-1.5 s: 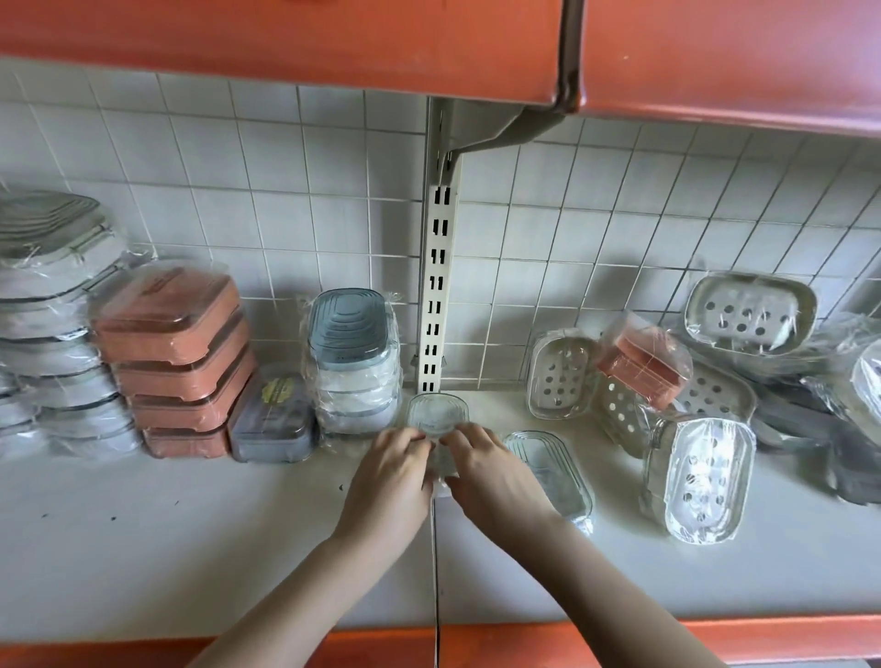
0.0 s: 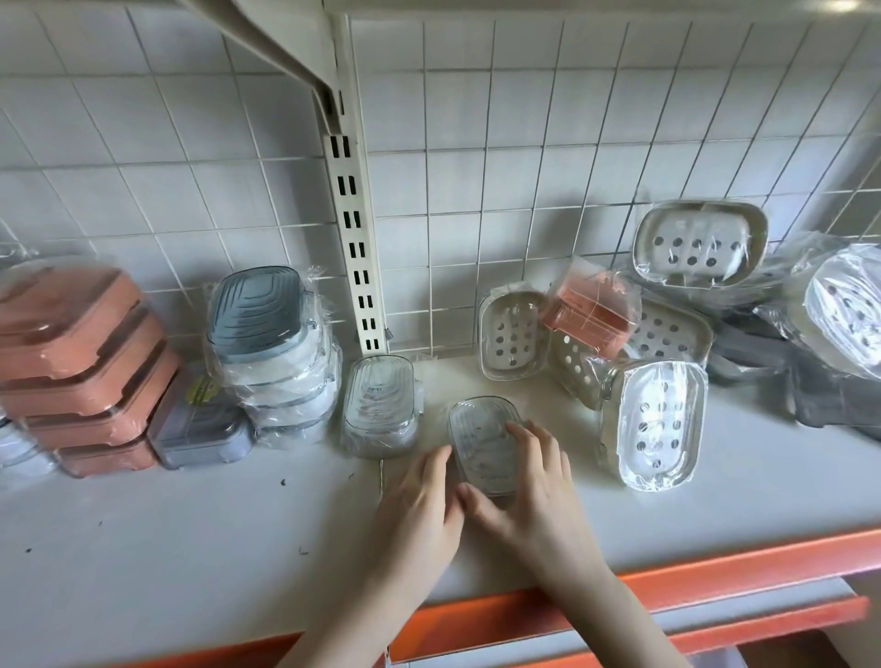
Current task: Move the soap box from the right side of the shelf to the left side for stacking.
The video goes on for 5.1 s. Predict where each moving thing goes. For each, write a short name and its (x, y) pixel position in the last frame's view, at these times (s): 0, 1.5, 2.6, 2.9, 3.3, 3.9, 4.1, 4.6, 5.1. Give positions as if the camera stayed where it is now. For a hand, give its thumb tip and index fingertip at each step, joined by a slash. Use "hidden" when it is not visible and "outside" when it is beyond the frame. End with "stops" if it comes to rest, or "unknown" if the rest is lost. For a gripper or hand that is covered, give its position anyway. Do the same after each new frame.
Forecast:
white soap box with green lid: (487, 443) (377, 377) stops
pink soap box with clear lid: (592, 310) (592, 310) (595, 306) (594, 308) (603, 312) (552, 336) (524, 367) (497, 428) (495, 448)
white soap box with green lid: (654, 424) (654, 424) (654, 424) (664, 450) (657, 449) (662, 438) (638, 440) (635, 456) (602, 466)
left hand: (455, 489)/(452, 455) (354, 424)/(339, 400) (563, 322)/(542, 304) (589, 284)/(550, 297) (608, 311)/(589, 323) (535, 329)/(531, 316) (494, 374)/(491, 347) (452, 454)/(455, 418) (487, 483)/(463, 449)
right hand: (461, 485)/(503, 428) (381, 410)/(401, 361) (611, 346)/(630, 317) (610, 364)/(656, 344) (617, 383)/(654, 366) (644, 397)/(662, 360) (618, 408)/(635, 357) (592, 455)/(622, 389) (594, 520)/(623, 456)

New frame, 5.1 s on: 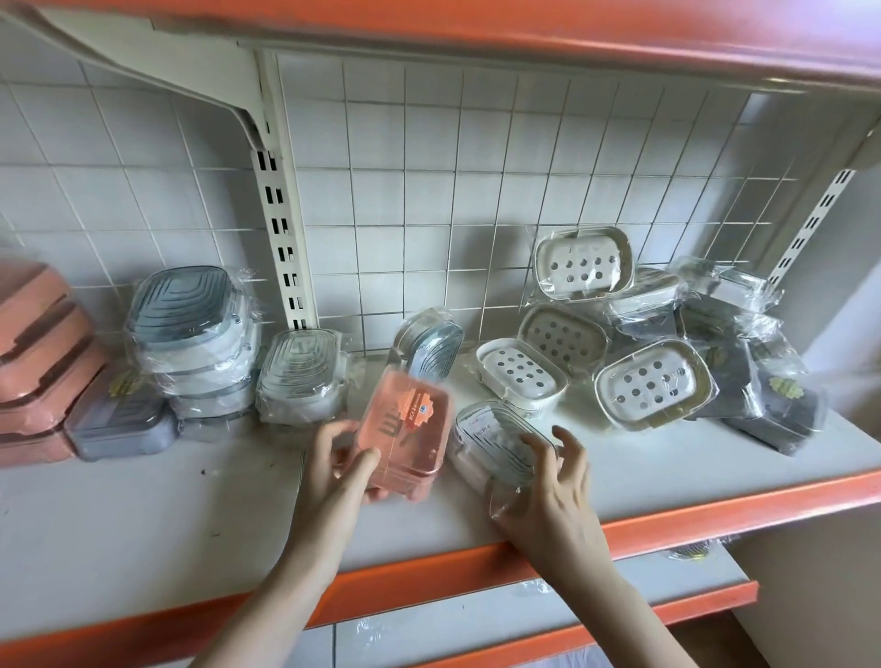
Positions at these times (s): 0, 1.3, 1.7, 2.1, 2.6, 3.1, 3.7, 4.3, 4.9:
pink soap box with clear lid: (403, 432) (394, 429) (373, 449) (252, 468) (108, 493) (103, 506) (93, 527) (33, 517) outside
white soap box with green lid: (498, 449) (475, 432) (474, 438) (377, 443) (231, 479) (226, 496) (166, 531) stops
left hand: (382, 456)/(370, 430) (428, 459)/(376, 417) (408, 484)/(357, 422) (287, 507)/(221, 454) (118, 537)/(73, 466) (120, 516)/(85, 480) (10, 534)/(4, 511) outside outside
right hand: (493, 499)/(519, 441) (445, 455)/(485, 420) (450, 453)/(481, 413) (355, 461)/(387, 401) (202, 499)/(256, 433) (203, 506)/(250, 446) (122, 499)/(158, 455) outside/(65, 463) outside

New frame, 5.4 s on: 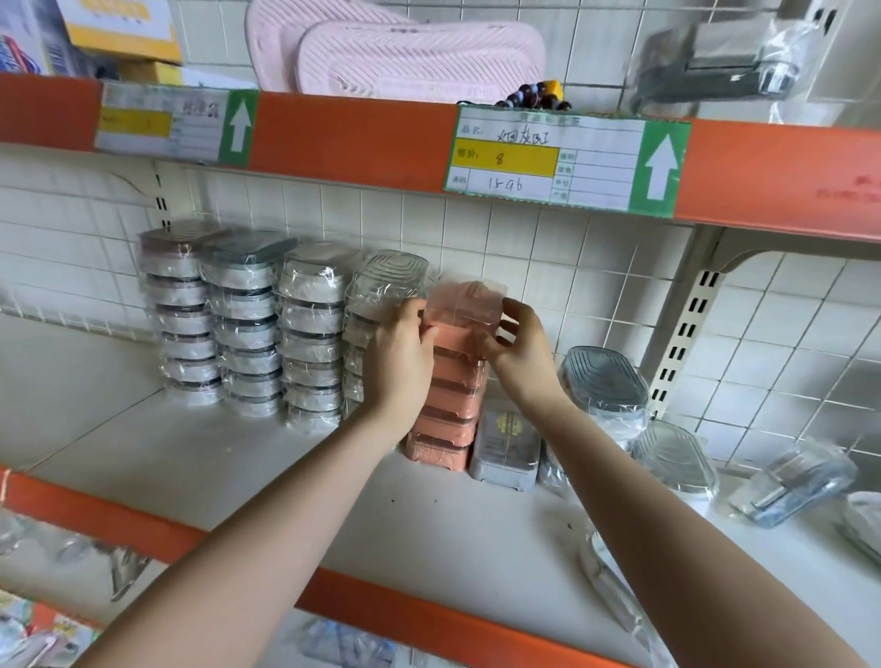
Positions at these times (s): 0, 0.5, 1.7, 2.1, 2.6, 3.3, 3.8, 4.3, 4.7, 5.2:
pink soap box with clear lid: (461, 315) (462, 314) (444, 308) stops
white soap box with green lid: (613, 585) (613, 585) (639, 564) (639, 568) (670, 563) (734, 511) (708, 444) (687, 440) stops
left hand: (433, 327)/(424, 304) (422, 345)/(430, 329) (601, 551)/(597, 513) (598, 555)/(593, 522) (642, 480)/(652, 505) (711, 509)/(681, 494) (698, 465)/(685, 458) (669, 474)/(683, 462) (666, 481)/(675, 461) (722, 520)/(736, 509)
right hand: (478, 328)/(496, 301) (478, 332)/(495, 313) (611, 590)/(651, 535) (628, 596)/(650, 545) (674, 608)/(670, 519) (791, 536)/(802, 488) (699, 483)/(742, 410) (696, 464)/(703, 421) (701, 461)/(725, 431) (804, 527)/(824, 505)

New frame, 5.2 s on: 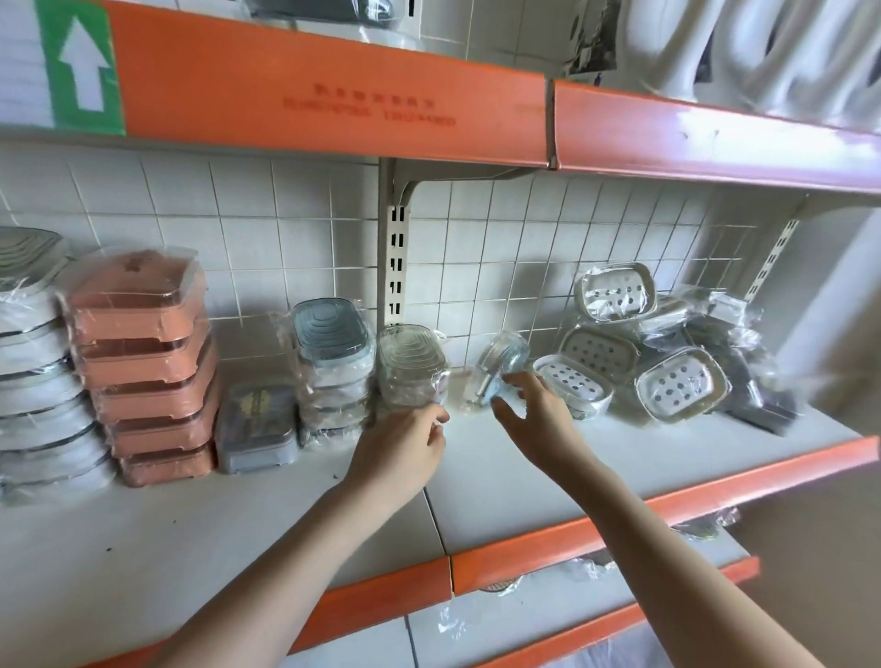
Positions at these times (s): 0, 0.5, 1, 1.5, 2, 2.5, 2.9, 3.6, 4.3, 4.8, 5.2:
white soap box with blue lid: (497, 369) (497, 369) (488, 365) (475, 371) (473, 390) (480, 439) (477, 452) (491, 449) (486, 444) (486, 445) (428, 455)
white soap box with green lid: (574, 384) (574, 384) (572, 380) (561, 379) (561, 388) (598, 375) (632, 403) (602, 445) (608, 430) (609, 433) (551, 443)
left hand: (437, 419)/(447, 406) (497, 434)/(505, 410) (512, 395)/(495, 354) (509, 384)/(478, 355) (513, 389)/(491, 382) (501, 398)/(487, 400) (490, 419)/(483, 421) (538, 428)/(509, 419) (550, 425)/(501, 398) (559, 435)/(504, 401) (491, 457)/(447, 408)
right hand: (492, 400)/(504, 379) (561, 420)/(577, 400) (583, 395)/(595, 372) (568, 392)/(590, 364) (565, 412)/(586, 386) (600, 365)/(622, 326) (609, 369)/(636, 378) (562, 399)/(566, 401) (572, 431)/(582, 409) (569, 423)/(576, 396) (505, 432)/(509, 400)

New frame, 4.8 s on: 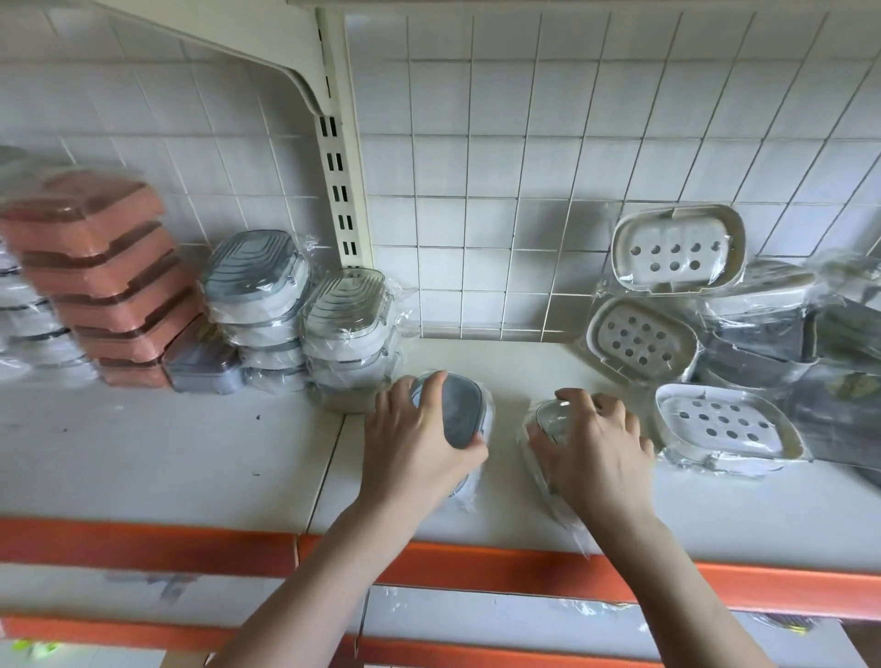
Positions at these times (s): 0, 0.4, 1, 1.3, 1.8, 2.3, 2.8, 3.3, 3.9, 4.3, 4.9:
white soap box with blue lid: (452, 424) (324, 422) (191, 441) (202, 443) (174, 455) (154, 453) (73, 413) (124, 339) (215, 234) (239, 238) (246, 236)
white soap box with green lid: (562, 452) (375, 448) (198, 462) (209, 468) (161, 479) stops
left hand: (477, 437)/(443, 378) (345, 442)/(323, 372) (202, 445)/(201, 391) (228, 438)/(211, 387) (169, 434)/(166, 406) (125, 456)/(152, 420) (67, 443)/(50, 349) (40, 291)/outside (204, 281)/(182, 226) (226, 280)/(210, 238) (226, 278)/(215, 241)
right hand: (529, 423)/(561, 391) (390, 417)/(429, 377) (264, 424)/(305, 389) (273, 423)/(315, 392) (165, 463)/(211, 416) (126, 512)/(215, 417) (102, 416)/(144, 352) (118, 328)/(151, 282) (200, 260)/(263, 232) (224, 261)/(285, 240) (238, 264)/(295, 243)

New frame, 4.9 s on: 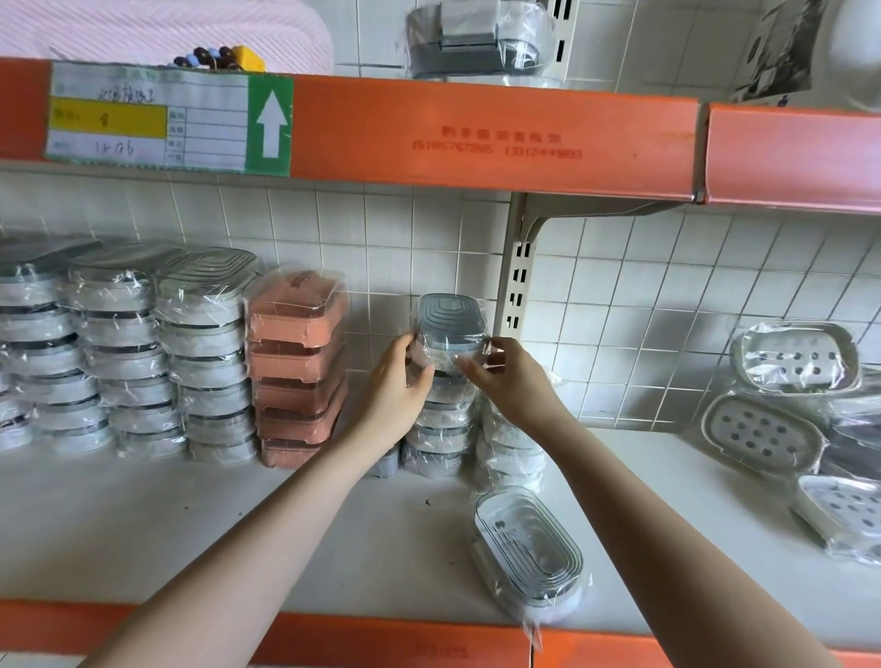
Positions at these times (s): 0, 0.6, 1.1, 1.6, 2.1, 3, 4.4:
white soap box with green lid: (529, 554) (529, 554) (511, 545) (514, 542) (495, 520) (543, 385) (526, 377)
left hand: (428, 368)/(414, 335) (444, 493)/(453, 468) (471, 528)/(473, 497) (460, 508)/(465, 496) (466, 443)/(467, 448) (539, 400)/(494, 387) (503, 448)/(527, 429)
right hand: (458, 357)/(486, 339) (499, 504)/(517, 477) (485, 555)/(527, 498) (495, 552)/(532, 494) (484, 553)/(487, 460) (520, 450)/(578, 351) (577, 423)/(585, 391)

